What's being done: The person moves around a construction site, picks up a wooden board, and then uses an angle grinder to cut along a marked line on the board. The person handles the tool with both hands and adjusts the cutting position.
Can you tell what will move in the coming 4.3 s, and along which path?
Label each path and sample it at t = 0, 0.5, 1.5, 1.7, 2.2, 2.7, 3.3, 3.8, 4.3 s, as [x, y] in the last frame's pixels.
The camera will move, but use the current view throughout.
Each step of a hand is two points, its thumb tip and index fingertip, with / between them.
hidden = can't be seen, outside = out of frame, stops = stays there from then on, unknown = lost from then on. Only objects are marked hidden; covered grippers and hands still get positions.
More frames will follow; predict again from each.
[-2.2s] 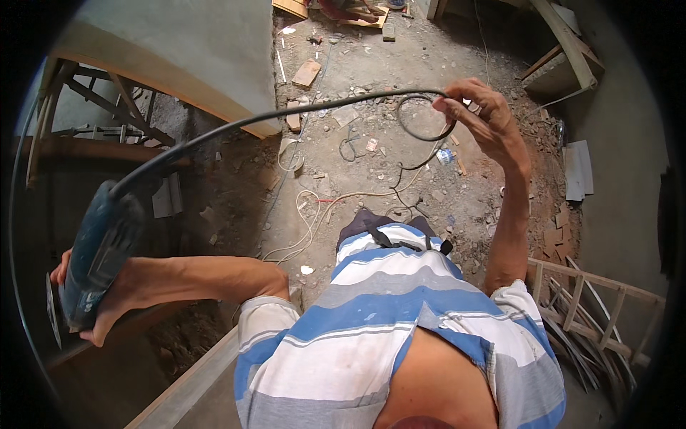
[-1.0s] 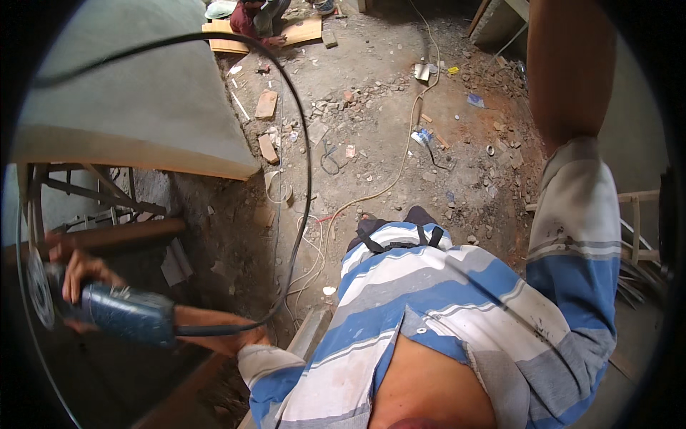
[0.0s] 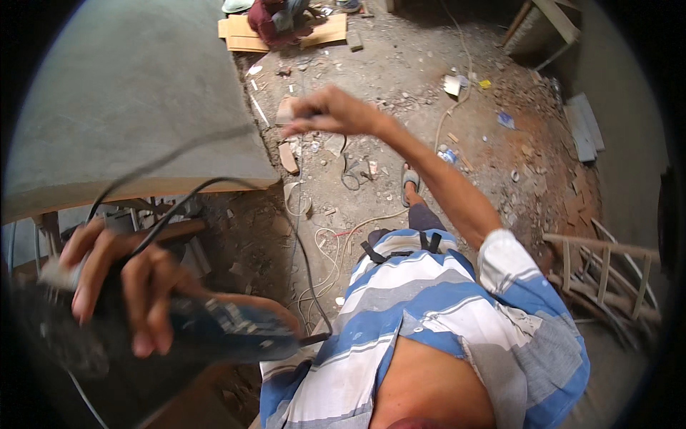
blue angle grinder: [188, 327] [163, 407] [189, 75] [179, 67] [204, 32] [255, 31] [322, 38] [311, 29] [319, 33]
black power cord: [188, 147] [270, 123] [182, 37] [183, 46] [242, 35] [246, 50] [325, 78] [313, 53] [314, 71]
left hand: [76, 308]/[65, 266] outside/[80, 359] [151, 88]/[171, 68] [135, 83]/[155, 65] [161, 28]/[162, 50] [221, 37]/[234, 48] [302, 44]/[327, 51] [317, 53]/[334, 56] [311, 45]/[333, 51]
right hand: [288, 135]/[300, 131] [342, 121]/[344, 121] [332, 40]/[333, 41] [343, 30]/[344, 28] [332, 21]/[333, 21] [342, 20]/[344, 23] [349, 28]/[352, 30] [341, 29]/[343, 32] [335, 29]/[337, 31]

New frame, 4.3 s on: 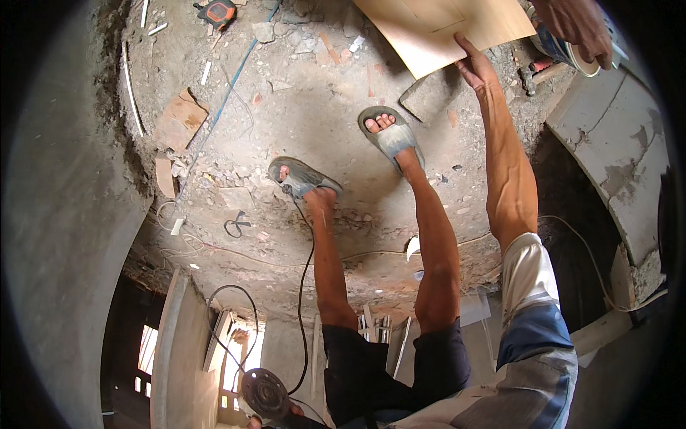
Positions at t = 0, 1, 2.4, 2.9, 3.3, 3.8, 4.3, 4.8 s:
blue angle grinder: [273, 405] outside outside [198, 426] [168, 399] [143, 373] [143, 367] [146, 363]
black power cord: [236, 287] [200, 398] outside [190, 413] [157, 378] [139, 358] [145, 359] [150, 357]
marked wood-grain board: [442, 27] [449, 219] [168, 331] [152, 313] [143, 314] [112, 300] [108, 303] [114, 307]
left hand: [250, 376]/[281, 359] outside outside outside/[199, 424] [171, 404]/[169, 396] [144, 380]/[145, 375] [145, 374]/[146, 372] [148, 369]/[151, 363]
right hand: [457, 35]/[454, 31] [500, 129]/[490, 118] [172, 273]/[166, 259] [160, 276]/[157, 266] [159, 300]/[157, 295] [120, 278]/[118, 273] [113, 278]/[111, 274] [116, 288]/[113, 284]

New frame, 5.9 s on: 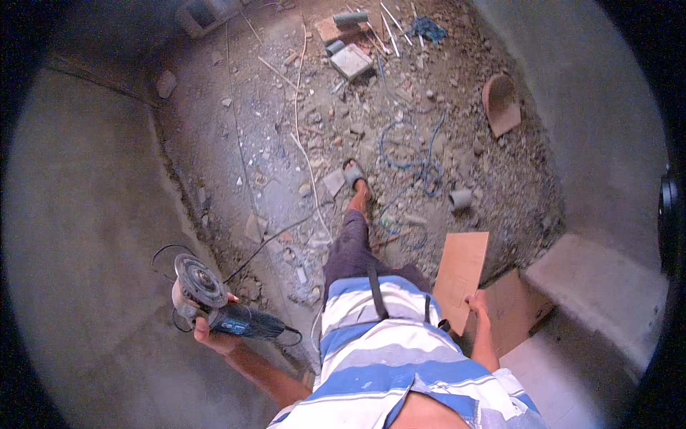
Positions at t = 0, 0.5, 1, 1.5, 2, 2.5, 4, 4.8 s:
blue angle grinder: [223, 311] [214, 140] [240, 68] [255, 37] [279, 21] [297, 18] [303, 44] [295, 67]
black power cord: [171, 247] [188, 74] [209, 54] [238, 37] [265, 29] [288, 27] [294, 43] [268, 79]
marked wood-grain board: [460, 276] [445, 141] [370, 46] [328, 36] [343, 39] [352, 58] stops
left hand: [193, 318]/[206, 286] [193, 122]/[198, 125] [229, 55]/[223, 79] [251, 28]/[250, 53] [277, 13]/[267, 38] [282, 8]/[286, 28] [286, 40]/[298, 51] [279, 68]/[293, 81]
right hand: [465, 298]/[468, 296] [461, 164]/[466, 164] [386, 51]/[391, 52] [345, 36]/[349, 39] [359, 38]/[362, 43] [378, 53]/[380, 57] [391, 23]/[395, 23] [325, 60]/[327, 57]

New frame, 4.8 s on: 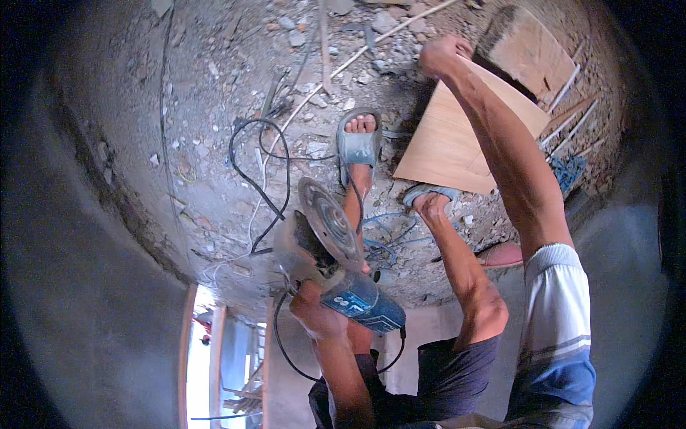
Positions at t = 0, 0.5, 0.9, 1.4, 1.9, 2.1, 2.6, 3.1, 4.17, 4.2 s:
blue angle grinder: [341, 279] [300, 285] [329, 288] [339, 284] [361, 278] [376, 280] [430, 323] [545, 227] [550, 72] [544, 64]
black power cord: [260, 123] [250, 151] [266, 132] [253, 142] [259, 131] [259, 108] [306, 99] [254, 122] [262, 218] [257, 220]
short grey pipe fitting: hidden hidden hidden [405, 55] outside [467, 102] [544, 220] stops
left hand: [300, 281]/[314, 244] [292, 299]/[293, 257] [316, 308]/[316, 267] [299, 290]/[313, 246] [311, 278]/[331, 239] [331, 263]/[349, 239] [390, 294]/[394, 256] [270, 256]/[276, 231] [270, 307]/[272, 291] [274, 309]/[276, 294]
right hand: [443, 73]/[450, 68] [447, 74]/[454, 71] [450, 67]/[457, 61] [414, 47]/[417, 43] [438, 22]/[441, 12] [531, 141]/[533, 133] [446, 307]/[444, 273] [501, 263]/[505, 222] [517, 64]/[538, 74] [514, 65]/[537, 72]

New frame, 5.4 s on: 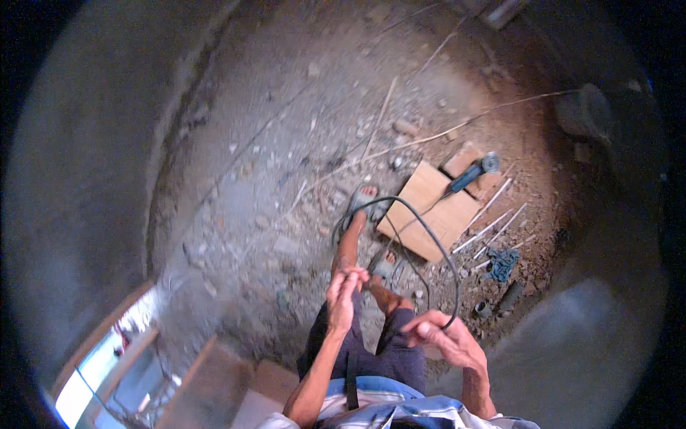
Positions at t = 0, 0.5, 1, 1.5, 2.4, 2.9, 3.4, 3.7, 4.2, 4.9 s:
black power cord: [413, 212] [458, 241] [416, 244] [388, 221] stops
long thin white strip: [437, 51] [437, 51] [437, 51] [437, 51] [379, 112] [337, 31] outside outside outside hidden
left hand: [353, 276]/[360, 272] [419, 331]/[419, 321] [343, 305]/[337, 288] [289, 238]/[287, 232] [351, 148]/[347, 153] [283, 67]/[282, 75] [193, 19]/[194, 32] [180, 13]/[182, 23] [171, 4]/[172, 18] [212, 105]/[211, 109]
right hand: [420, 328]/[409, 326] [481, 314]/[475, 304] [435, 281]/[433, 274] [419, 249]/[432, 243] [376, 143]/[379, 143] [392, 225]/[395, 221] [440, 253]/[442, 250] [390, 196]/[395, 194] [333, 96]/[339, 102] [362, 40]/[368, 42]

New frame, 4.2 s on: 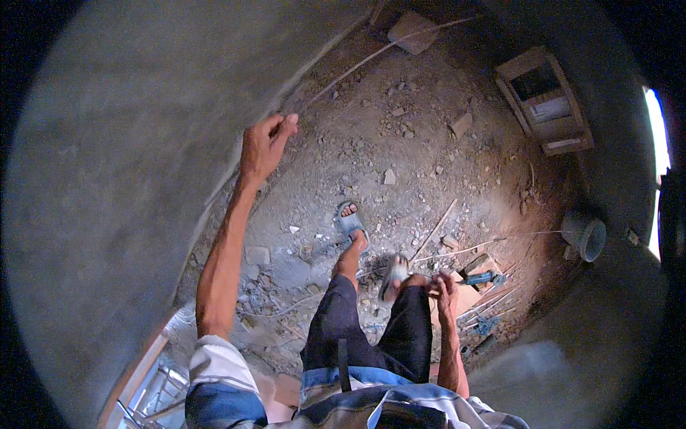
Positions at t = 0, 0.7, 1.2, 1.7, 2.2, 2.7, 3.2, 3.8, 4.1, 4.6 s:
black power cord: [421, 303] [421, 303] [421, 303] [421, 303] [421, 303] [421, 303] [421, 303] [421, 303] [421, 303] [394, 318]
left hand: [296, 117]/[288, 130] [327, 245]/[320, 242] [386, 335]/[392, 329] [357, 362]/[360, 354] [380, 381]/[383, 373] [298, 410]/[302, 405] [287, 414]/[290, 411] [321, 405]/[320, 399] [380, 408]/[364, 396] [382, 399]/[368, 391]
right hand: [438, 279]/[437, 274] [470, 222]/[470, 213] [466, 197]/[465, 184] [329, 249]/[337, 241] [279, 293]/[284, 286] [254, 363]/[253, 354] [334, 390]/[340, 386] [402, 371]/[406, 369] [401, 309]/[414, 303] [387, 332]/[389, 328]

